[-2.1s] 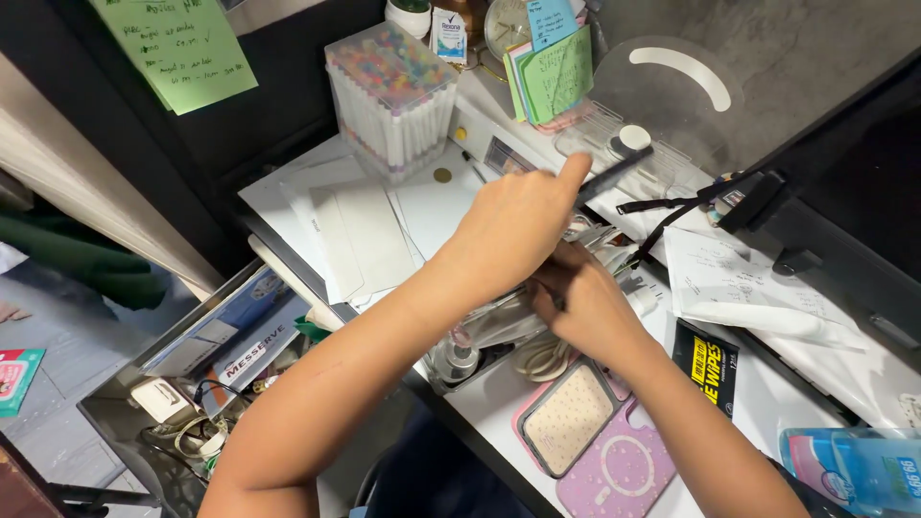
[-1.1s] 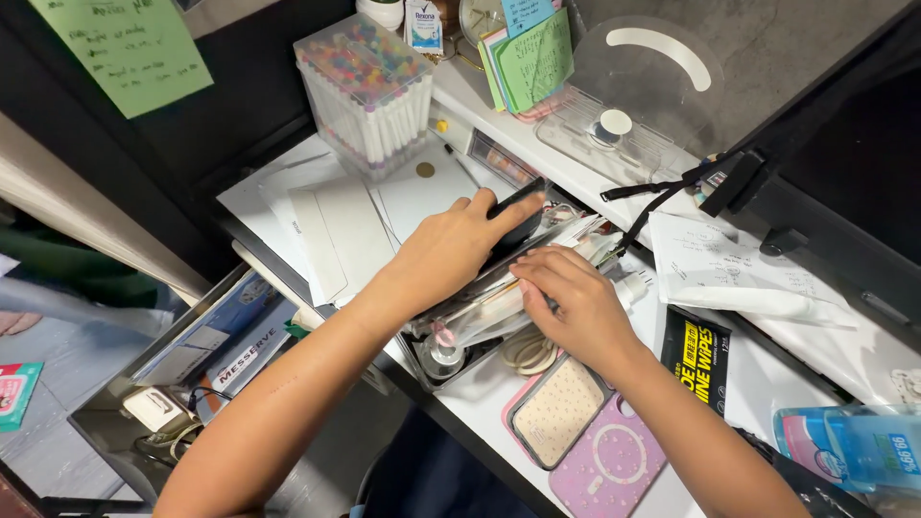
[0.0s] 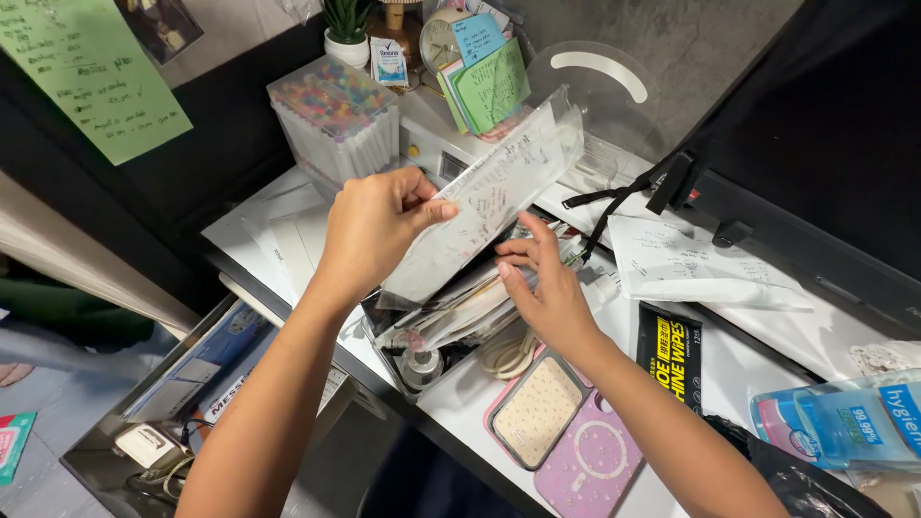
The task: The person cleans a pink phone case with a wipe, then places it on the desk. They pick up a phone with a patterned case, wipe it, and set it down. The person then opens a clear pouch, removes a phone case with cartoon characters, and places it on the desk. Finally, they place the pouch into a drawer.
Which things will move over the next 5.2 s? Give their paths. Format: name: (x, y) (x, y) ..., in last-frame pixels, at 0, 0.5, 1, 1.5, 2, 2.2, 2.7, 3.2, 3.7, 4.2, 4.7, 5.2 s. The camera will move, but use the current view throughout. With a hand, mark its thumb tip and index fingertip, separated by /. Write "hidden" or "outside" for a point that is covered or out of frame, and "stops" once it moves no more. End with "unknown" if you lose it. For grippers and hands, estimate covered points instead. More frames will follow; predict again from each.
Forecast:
paper in clear plastic sleeve: (482, 201) (483, 217) (490, 231) (495, 229) (478, 235) (487, 237) (506, 219) stops
clear pouch with pink-tabbed contents: (468, 309) (467, 316) (471, 320) (472, 320) (474, 328) (474, 326) (473, 325) (472, 329) (474, 330) (473, 328) (475, 327) (480, 323)
left hand: (450, 211)/(428, 208) (446, 216)/(444, 206) (485, 279)/(467, 250) (468, 289)/(466, 266) (437, 249)/(437, 245) (445, 250)/(446, 242) (482, 292)/(464, 264) (458, 261)/(459, 237) (481, 289)/(478, 247) (447, 257)/(460, 248) (490, 287)/(467, 250) (478, 264)/(481, 246)
right hand: (503, 269)/(522, 215) (507, 296)/(497, 276) (508, 299)/(503, 282) (501, 314)/(495, 280) (507, 320)/(501, 290) (509, 321)/(507, 290) (502, 314)/(495, 265) (504, 321)/(496, 285) (509, 321)/(504, 289) (514, 316)/(505, 291) (518, 321)/(506, 292) (505, 321)/(507, 269)

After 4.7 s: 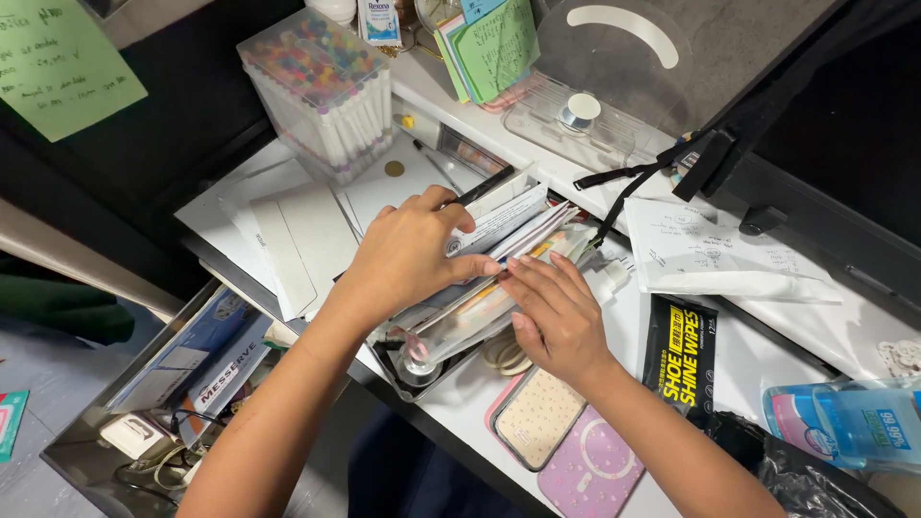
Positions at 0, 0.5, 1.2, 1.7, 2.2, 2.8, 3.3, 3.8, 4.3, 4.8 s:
stack of white envelopes: (302, 245) (302, 245) (302, 245) (302, 245) (280, 214) (278, 218) (312, 211) stops
folded white papers: hidden hidden (95, 323) (95, 323) (95, 323) (95, 323) (182, 283) (222, 288) (519, 274) (491, 224)
clear pouch with pink-tabbed contents: (472, 314) (477, 310) (531, 246) (487, 291) (485, 290) (479, 288) (466, 293) (466, 298) (470, 301) (476, 293)
left hand: (488, 272)/(463, 232) (475, 248)/(478, 229) (496, 257)/(501, 230) (405, 245)/(401, 206) (291, 273)/(277, 237) (328, 271)/(253, 254) (314, 280)/(293, 280) (168, 311)/(154, 326) (394, 300)/(390, 289) (433, 270)/(426, 258)
right hand: (517, 308)/(505, 277) (504, 308)/(506, 253) (506, 300)/(507, 266) (505, 294)/(497, 253) (510, 290)/(499, 250) (496, 252)/(499, 242) (501, 267)/(498, 232) (499, 273)/(501, 255) (505, 282)/(500, 253) (504, 287)/(523, 240)

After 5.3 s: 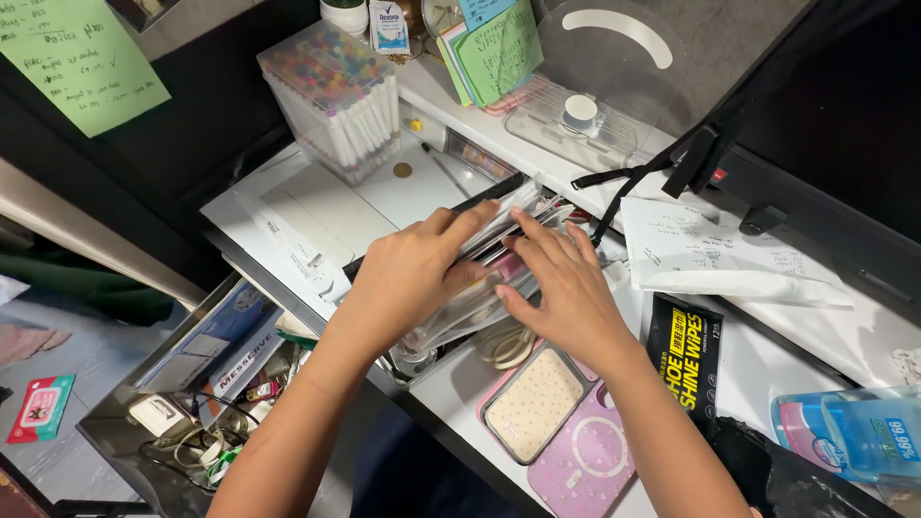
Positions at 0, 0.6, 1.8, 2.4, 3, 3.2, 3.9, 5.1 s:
folded white papers: (507, 209) (469, 207) stops
clear pouch with pink-tabbed contents: (478, 299) (466, 303) (475, 292) (495, 278) (502, 263) (500, 269) (494, 259) (465, 242)
left hand: (471, 269)/(480, 212) (455, 258)/(451, 232) (465, 276)/(452, 241) (479, 292)/(489, 247) (481, 294)/(483, 238) (474, 275)/(481, 229) (450, 255)/(468, 233) (434, 292)/(449, 277)
right hand: (501, 292)/(512, 246) (504, 300)/(509, 265) (508, 308)/(506, 263) (506, 307)/(524, 262) (539, 301)/(533, 286) (541, 302)/(533, 289) (538, 303)/(531, 290) (501, 223)/(500, 214)

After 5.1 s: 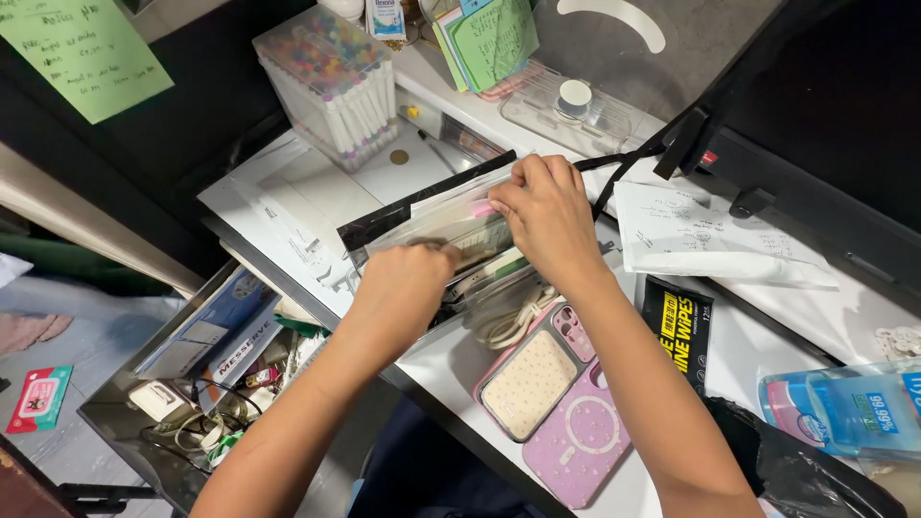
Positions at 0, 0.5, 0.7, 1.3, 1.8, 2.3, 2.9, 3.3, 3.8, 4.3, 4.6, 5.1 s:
cream Snoopy cartoon phone case: hidden hidden hidden (510, 239) (508, 240) (510, 237) (511, 247) (496, 223) (615, 232) (828, 384) (823, 391) (814, 398)
plain pink phone case: (482, 384) (482, 384) (482, 384) (482, 384) (482, 384) (482, 384) (482, 384) (482, 384) (482, 384) (482, 384) (533, 348) (650, 440)
beige dotted phone case with grey rim: (531, 381) (531, 381) (531, 381) (531, 381) (531, 381) (531, 381) (531, 381) (531, 381) (531, 381) (531, 381) (549, 365) (581, 380)
purple phone case with white ring: (581, 435) (581, 435) (581, 435) (581, 435) (581, 435) (581, 435) (581, 435) (581, 435) (581, 435) (581, 435) (581, 435) (664, 496)
black shoe shine wipes packet: (676, 327) (676, 327) (676, 327) (676, 327) (676, 327) (676, 327) (676, 327) (676, 327) (676, 327) (676, 327) (676, 327) (686, 347)
left hand: (430, 274)/(445, 259) (429, 266)/(439, 250) (429, 278)/(448, 257) (455, 289)/(446, 271) (448, 275)/(454, 262) (450, 278)/(456, 251) (459, 281)/(455, 258) (445, 238)/(424, 233) (520, 302)/(513, 260) (537, 384)/(523, 343) (533, 401)/(509, 343) (589, 481)/(625, 460)
right hand: (497, 205)/(496, 196) (502, 273)/(505, 254) (515, 282)/(510, 266) (533, 293)/(510, 250) (530, 290)/(514, 266) (528, 297)/(507, 262) (527, 298)/(509, 264) (530, 297)/(509, 255) (667, 270)/(677, 213) (853, 405)/(858, 362) (899, 419)/(853, 367) (885, 421)/(828, 378)

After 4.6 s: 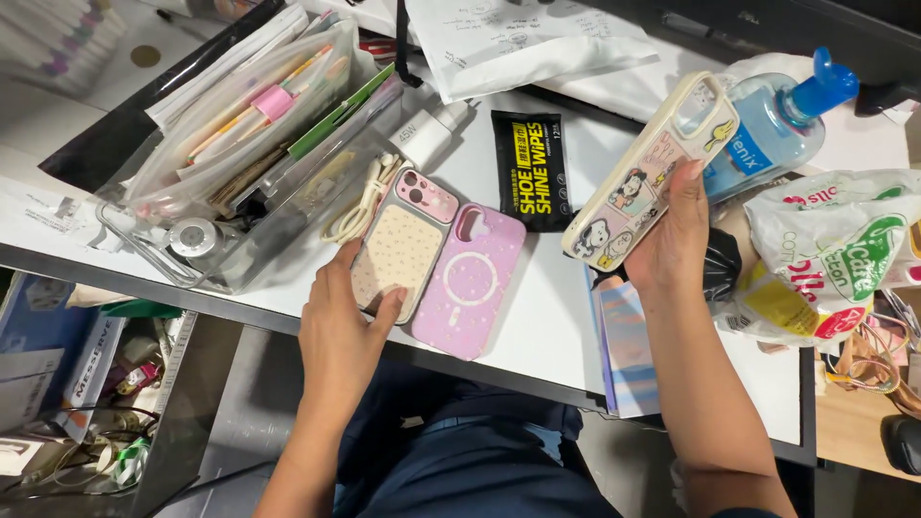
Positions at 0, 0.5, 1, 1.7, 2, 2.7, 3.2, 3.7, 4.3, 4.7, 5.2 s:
cream Snoopy cartoon phone case: (651, 173) (646, 183) (578, 222) (523, 260) (517, 254) (499, 271) (529, 304) (529, 310) (499, 286) (518, 277) (518, 269)
plain pink phone case: (368, 237) (489, 278) (403, 254) stops
beige dotted phone case with grey rim: (401, 249) (417, 249) (453, 248) stops
purple phone case with white ring: (469, 281) (533, 323) (525, 369) stops
black shoe shine wipes packet: (531, 170) (475, 167) (522, 159) stops
small white wipe wad: hidden hidden hidden hidden (522, 276) (514, 285) (544, 304) (583, 346) (555, 311) stops
left hand: (399, 291)/(350, 242) (472, 339)/(491, 306) (384, 274)/(391, 244) (380, 261)/(371, 259) (511, 300)/(513, 279) (491, 290)/(492, 276) (518, 334)/(533, 307) (539, 367)/(558, 328) (537, 348)/(553, 320) (544, 331)/(543, 314) (536, 311)/(528, 297)
right hand: (702, 169)/(667, 138) (695, 176)/(652, 158) (605, 209)/(607, 163) (551, 261)/(557, 201) (536, 279)/(544, 224) (520, 320)/(531, 276) (538, 327)/(537, 302) (533, 340)/(536, 303) (515, 327)/(515, 287) (529, 332)/(539, 307) (528, 322)/(531, 295)

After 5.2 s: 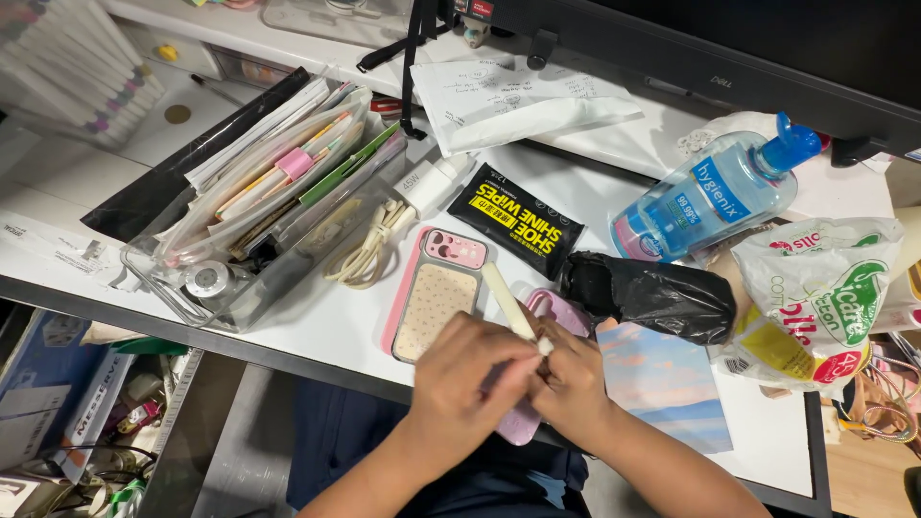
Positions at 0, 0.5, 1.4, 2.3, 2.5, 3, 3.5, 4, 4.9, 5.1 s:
cream Snoopy cartoon phone case: (511, 307) (520, 321) (526, 331) (503, 303) (501, 301) (503, 304) (513, 300) (530, 303) (545, 319) (548, 336)
small white wipe wad: (544, 345) (520, 332) (507, 310) (505, 316) (535, 336) (513, 300) (512, 277) (567, 343) (530, 345) (544, 368)
left hand: (524, 347)/(515, 334) (527, 342)/(525, 296) (523, 319)/(526, 296) (498, 318)/(486, 306) (531, 335)/(520, 327) (509, 311)/(500, 305) (512, 291)/(501, 288) (556, 356)/(548, 343) (531, 354)/(505, 316) (537, 361)/(520, 334)
right hand: (522, 358)/(524, 332) (518, 352)/(519, 335) (517, 349)/(518, 324) (511, 346)/(527, 339) (513, 347)/(527, 339) (513, 349)/(524, 346) (514, 347)/(526, 340) (568, 295)/(545, 303) (571, 296)/(551, 296) (587, 300)/(568, 299)

